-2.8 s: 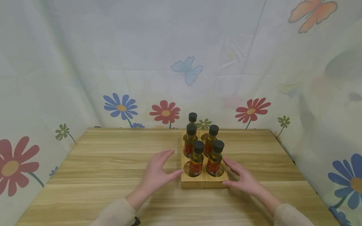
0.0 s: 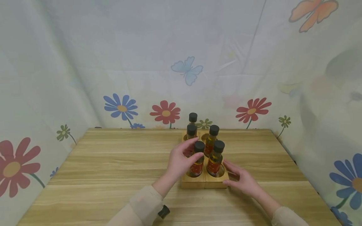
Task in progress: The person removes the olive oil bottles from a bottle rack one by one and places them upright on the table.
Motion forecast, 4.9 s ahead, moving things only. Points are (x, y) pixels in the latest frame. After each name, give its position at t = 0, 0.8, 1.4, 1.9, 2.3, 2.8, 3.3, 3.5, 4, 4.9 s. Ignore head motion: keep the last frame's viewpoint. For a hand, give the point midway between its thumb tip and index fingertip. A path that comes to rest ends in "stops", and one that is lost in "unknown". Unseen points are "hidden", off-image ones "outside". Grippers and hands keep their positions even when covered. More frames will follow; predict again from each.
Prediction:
olive oil bottle with black cap and red label: (197, 160) (197, 160) (197, 160) (195, 160) (190, 155) (182, 149) (171, 147) (168, 147) (164, 147) (157, 145)
left hand: (198, 145) (198, 145) (197, 146) (195, 145) (188, 139) (178, 132) (168, 129) (164, 130) (160, 130) (153, 128)

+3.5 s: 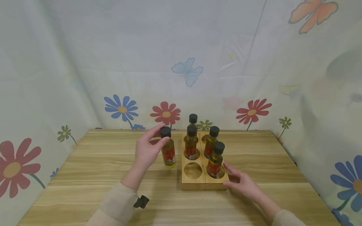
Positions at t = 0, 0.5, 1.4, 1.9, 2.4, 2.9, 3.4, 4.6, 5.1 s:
olive oil bottle with black cap and red label: (168, 148) (164, 148) (157, 146) (153, 144) (152, 143) stops
left hand: (164, 131) (161, 130) (154, 129) (149, 128) (148, 128) (148, 126) (150, 121) (178, 132) (183, 131)

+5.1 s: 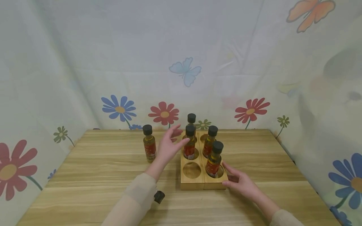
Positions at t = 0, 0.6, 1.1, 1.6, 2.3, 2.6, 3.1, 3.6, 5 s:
olive oil bottle with black cap and red label: (189, 143) (190, 143) (190, 142) (189, 143) (188, 140) (186, 138) (179, 138) (169, 144) (138, 149)
left hand: (181, 131) (185, 129) (187, 129) (186, 130) (184, 126) (181, 122) (174, 121) (164, 127) (132, 132)

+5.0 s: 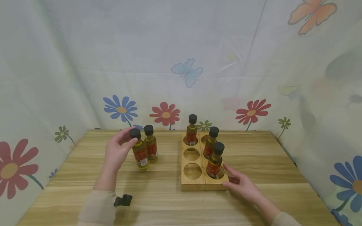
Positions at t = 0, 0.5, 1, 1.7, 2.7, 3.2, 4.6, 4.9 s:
left hand: (134, 132) (131, 131) (131, 129) (133, 130) (133, 129) (129, 125) (160, 132) (168, 136)

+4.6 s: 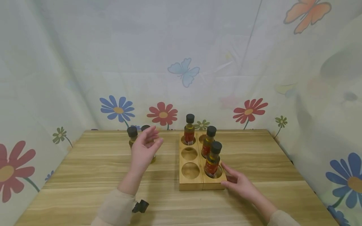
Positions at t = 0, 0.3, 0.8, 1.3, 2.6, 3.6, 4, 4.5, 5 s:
left hand: (157, 132) (165, 137) (178, 139) (184, 135) (187, 119) (186, 119) (185, 119) (186, 116) (188, 113)

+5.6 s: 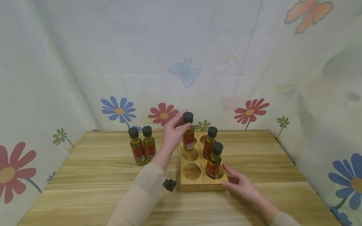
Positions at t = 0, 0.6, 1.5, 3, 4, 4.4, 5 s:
olive oil bottle with black cap and red label: (189, 132) (183, 134) (171, 140) (154, 153) (149, 156) stops
left hand: (185, 116) (179, 117) (166, 123) (149, 136) (145, 139) stops

